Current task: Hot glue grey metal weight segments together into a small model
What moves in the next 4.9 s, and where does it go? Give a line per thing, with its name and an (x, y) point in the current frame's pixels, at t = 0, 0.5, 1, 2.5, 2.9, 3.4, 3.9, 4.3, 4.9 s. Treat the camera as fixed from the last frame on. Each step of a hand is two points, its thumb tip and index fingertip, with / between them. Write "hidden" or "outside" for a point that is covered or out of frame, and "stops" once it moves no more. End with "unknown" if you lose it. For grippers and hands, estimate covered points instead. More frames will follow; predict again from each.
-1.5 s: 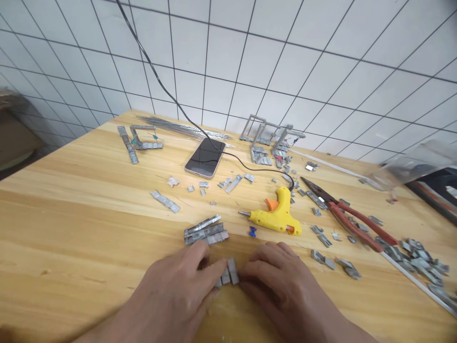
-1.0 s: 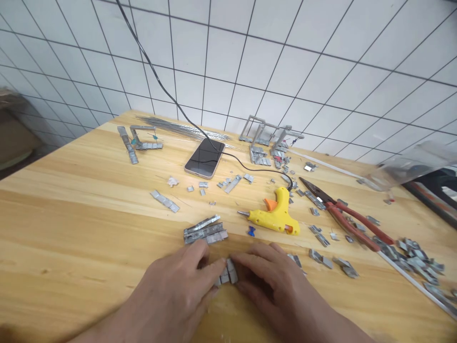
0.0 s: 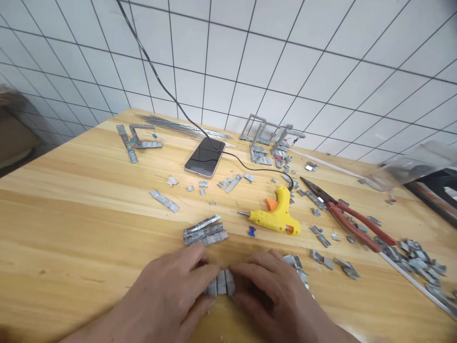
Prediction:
grey metal weight segment: hidden hidden hidden hidden hidden hidden (306, 281) (286, 303) (277, 300)
left hand: (202, 289)/(216, 289) (198, 289)/(213, 290) (194, 293)/(214, 291) (222, 321)/outside (252, 342)/outside outside unknown
right hand: (241, 286)/(232, 285) (241, 288)/(231, 283) (242, 290)/(235, 291) (328, 247)/(309, 242) (330, 267)/(316, 271) (321, 266)/(313, 271) (310, 297)/(298, 288) (301, 314)/(280, 301) (284, 300)/(279, 314)

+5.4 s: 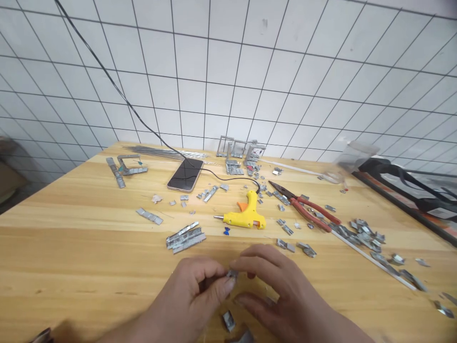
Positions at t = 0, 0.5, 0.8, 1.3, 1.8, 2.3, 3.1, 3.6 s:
grey metal weight segment: (232, 275) (216, 281) (208, 281) (211, 281) (211, 280) (210, 279) (223, 269) (219, 271)
left hand: (233, 277)/(222, 304) (184, 266)/(195, 255) (176, 286)/(188, 288) (181, 286)/(190, 290) (181, 288)/(192, 289) (203, 286)/(212, 283) (218, 273)/(221, 279) (210, 274)/(221, 278)
right hand: (241, 289)/(232, 269) (223, 282)/(210, 279) (214, 284)/(203, 280) (217, 287)/(208, 282) (219, 284)/(207, 280) (209, 298)/(207, 284) (224, 278)/(216, 268) (229, 278)/(214, 270)

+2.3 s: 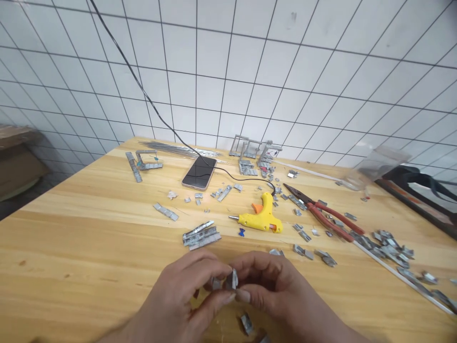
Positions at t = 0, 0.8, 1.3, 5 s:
grey metal weight segment: (233, 279) (246, 270) (238, 271) (259, 254)
left hand: (223, 285)/(234, 283) (239, 273)/(242, 280) (229, 273)/(241, 279) (229, 279)/(240, 256)
right hand: (235, 299)/(230, 284) (250, 280)/(238, 269) (247, 279)/(233, 270) (262, 248)/(259, 260)

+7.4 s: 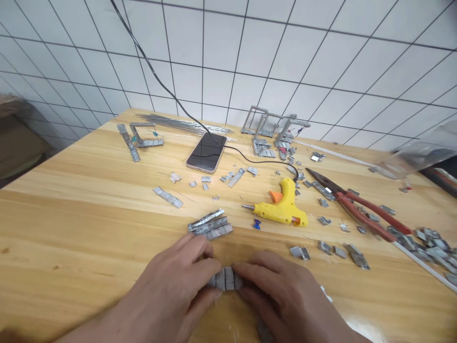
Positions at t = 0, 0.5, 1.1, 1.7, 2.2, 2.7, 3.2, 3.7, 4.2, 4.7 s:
grey metal weight segment: (238, 279) (238, 278) (238, 278) (249, 279) (275, 294) (265, 277) (252, 289) (256, 283) (247, 268) (237, 254)
left hand: (209, 283)/(218, 289) (213, 291)/(224, 286) (220, 282)/(226, 286) (223, 287)/(237, 281) (278, 286)/(274, 280) (272, 268)/(273, 260) (250, 278)/(255, 276) (263, 270)/(262, 272) (249, 263)/(243, 264) (237, 242)/(235, 234)
right hand: (242, 280)/(236, 287) (248, 281)/(243, 286) (249, 282)/(242, 286) (253, 289)/(246, 280) (298, 317)/(277, 280) (268, 291)/(262, 276) (263, 296)/(259, 281) (263, 287)/(259, 265) (281, 255)/(277, 220) (314, 220)/(278, 198)

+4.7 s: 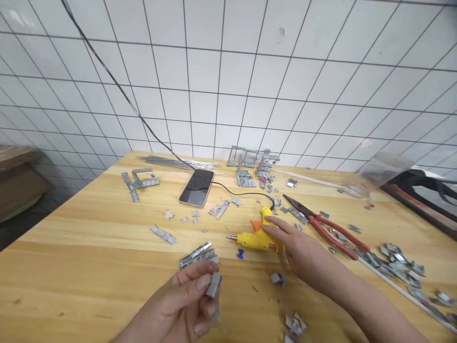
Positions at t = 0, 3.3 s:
yellow hot glue gun: (258, 237) (290, 284)
left hand: (213, 275)/(215, 268) (219, 295)/(220, 275)
right hand: (290, 247)/(260, 228) (277, 302)/(280, 302)

